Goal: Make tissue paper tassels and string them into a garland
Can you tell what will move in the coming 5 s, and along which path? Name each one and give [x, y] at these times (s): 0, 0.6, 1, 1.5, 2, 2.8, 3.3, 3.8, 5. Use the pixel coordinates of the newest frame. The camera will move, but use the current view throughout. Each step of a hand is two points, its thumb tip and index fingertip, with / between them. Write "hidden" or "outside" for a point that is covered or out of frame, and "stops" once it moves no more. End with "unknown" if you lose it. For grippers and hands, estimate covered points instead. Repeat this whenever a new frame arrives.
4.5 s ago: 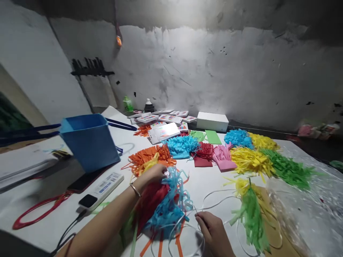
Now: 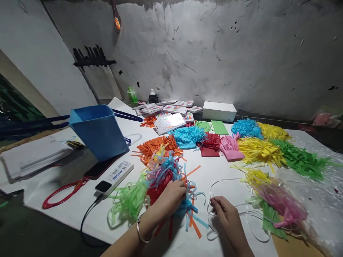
blue tissue tassel: [186, 202] [190, 213] [229, 202] [204, 232] [192, 213] hidden hidden hidden [188, 245]
blue tissue tassel: [167, 168] [167, 168] [167, 168] [167, 168] [167, 168] [159, 171] [129, 153] [137, 159] [137, 159]
red tissue tassel: [156, 191] [156, 191] [156, 191] [156, 191] [156, 191] [156, 191] [156, 191] [154, 192] [206, 235]
white string with needle: [214, 194] [214, 192] [226, 182] [223, 190] [218, 190] [208, 193] [208, 193] [207, 193] [219, 192]
left hand: [186, 193]/[187, 200] [197, 207]/[199, 205] [186, 200]/[187, 205] [204, 216]/[208, 216] [187, 185]/[187, 187] [144, 160]/[149, 157] [112, 140]/[118, 135] [158, 173]/[157, 173] [205, 218]/[210, 218]
right hand: [213, 200]/[209, 204] [209, 207]/[205, 197] [259, 203]/[258, 199] [209, 211]/[201, 213] [216, 207]/[211, 208] [212, 211]/[208, 210] unknown

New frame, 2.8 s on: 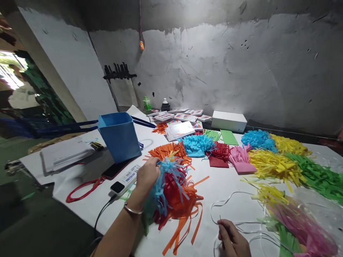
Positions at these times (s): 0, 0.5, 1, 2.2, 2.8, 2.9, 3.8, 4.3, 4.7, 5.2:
blue tissue tassel: hidden hidden hidden outside outside outside [195, 253] [195, 253] outside [191, 239]
blue tissue tassel: [169, 177] [144, 157] [149, 163] stops
red tissue tassel: [169, 194] [169, 194] [164, 197] [215, 249] [213, 253] [213, 252] [211, 242] [209, 244] [211, 242] [205, 216]
white string with needle: [217, 205] [217, 205] [217, 205] [230, 204] [229, 205] [229, 205] [229, 207] [228, 207] [228, 207] [238, 221]
left hand: [157, 165]/[161, 162] [131, 144]/[136, 140] [168, 179]/[167, 179] [215, 231]/[220, 232] [217, 229]/[215, 227] [216, 229]/[215, 228] [214, 225]/[213, 224] [213, 227]/[212, 228] [218, 237]/[218, 236] [198, 198]/[197, 203]

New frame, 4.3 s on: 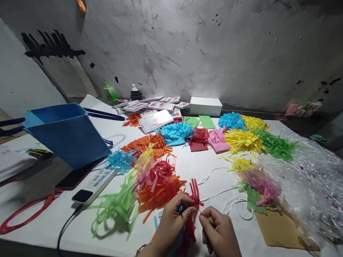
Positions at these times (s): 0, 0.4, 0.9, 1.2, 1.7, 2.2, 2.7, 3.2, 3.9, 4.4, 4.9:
blue tissue tassel: [177, 236] [178, 240] [171, 226] [178, 228] [171, 218] [178, 228] [182, 222] [181, 227] [182, 225] stops
red tissue tassel: [190, 223] [192, 221] [185, 200] [188, 198] [246, 191] [246, 197] stops
white string with needle: [206, 186] [206, 186] [216, 195] [210, 183] [201, 190] [199, 183] [200, 186] stops
left hand: [194, 207]/[193, 207] [199, 213]/[199, 212] [178, 185]/[178, 190] [184, 191]/[183, 196] [178, 186]/[178, 190] [190, 206]/[192, 194] [188, 196]/[188, 196] [188, 197]/[188, 197] [187, 203]/[184, 202] [186, 204]/[185, 204] [191, 214]/[195, 213]
right hand: [199, 213]/[199, 226] [200, 210]/[198, 217] [238, 195]/[237, 196] [194, 208]/[191, 206] [235, 198]/[230, 187] [191, 205]/[188, 198] [197, 201]/[195, 206] [192, 208]/[191, 219] [193, 212]/[191, 223] [192, 211]/[193, 224] [195, 207]/[195, 209]

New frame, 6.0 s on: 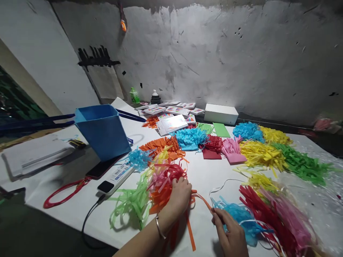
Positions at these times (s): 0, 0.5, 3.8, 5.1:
orange tissue tassel: [167, 203] [191, 235] [236, 201] [236, 201]
light green tissue tassel: [132, 202] [132, 202] [154, 215] [185, 237]
white string with needle: [213, 193] [216, 196] [208, 197] [211, 199]
left hand: [200, 186]/[195, 190] [202, 205]/[203, 208] [164, 199]/[165, 200] [200, 221]/[205, 224]
right hand: [215, 216]/[211, 212] [217, 224]/[211, 220] [199, 227]/[193, 224] [204, 227]/[199, 223]

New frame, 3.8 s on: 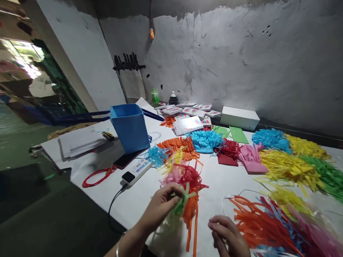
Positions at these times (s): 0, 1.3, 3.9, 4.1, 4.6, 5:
light green tissue tassel: [174, 211] [202, 240] [256, 224] stops
yellow tissue tassel: [175, 159] [175, 159] [195, 181] [203, 204] [210, 207] [203, 205]
left hand: [180, 197]/[182, 198] [216, 227]/[221, 231] [194, 181]/[193, 182] [204, 203]/[202, 204] [208, 206]/[212, 205] [209, 204]/[213, 205]
right hand: [215, 232]/[208, 228] [221, 234]/[214, 229] [225, 223]/[218, 222] [217, 219]/[211, 218] [220, 224]/[213, 213] [228, 231]/[221, 226]

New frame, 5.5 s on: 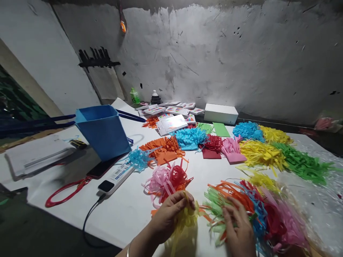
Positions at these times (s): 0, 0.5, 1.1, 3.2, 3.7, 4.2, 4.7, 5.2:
light green tissue tassel: [222, 211] [233, 211] [233, 211] [233, 211] [233, 211] [233, 211] hidden hidden
yellow tissue tassel: [185, 223] [184, 238] [185, 238] [228, 214] stops
red tissue tassel: [177, 178] [177, 178] [177, 178] [178, 183] [190, 210] [193, 222] [102, 188] [130, 198]
white string with needle: hidden [202, 220] [200, 216] [211, 201] [207, 196] [214, 198] [220, 201] [208, 205]
left hand: [188, 200]/[192, 205] [195, 206]/[196, 210] [196, 207]/[197, 211] [174, 178]/[178, 176] [182, 206]/[185, 209] [193, 219]/[198, 222] [84, 165]/[89, 171] unknown
right hand: [226, 215]/[223, 215] [205, 226]/[199, 217] [205, 227]/[199, 219] [213, 208]/[209, 207] [206, 200]/[202, 203] [199, 217]/[194, 219] [219, 210]/[217, 207] [209, 213]/[207, 214]

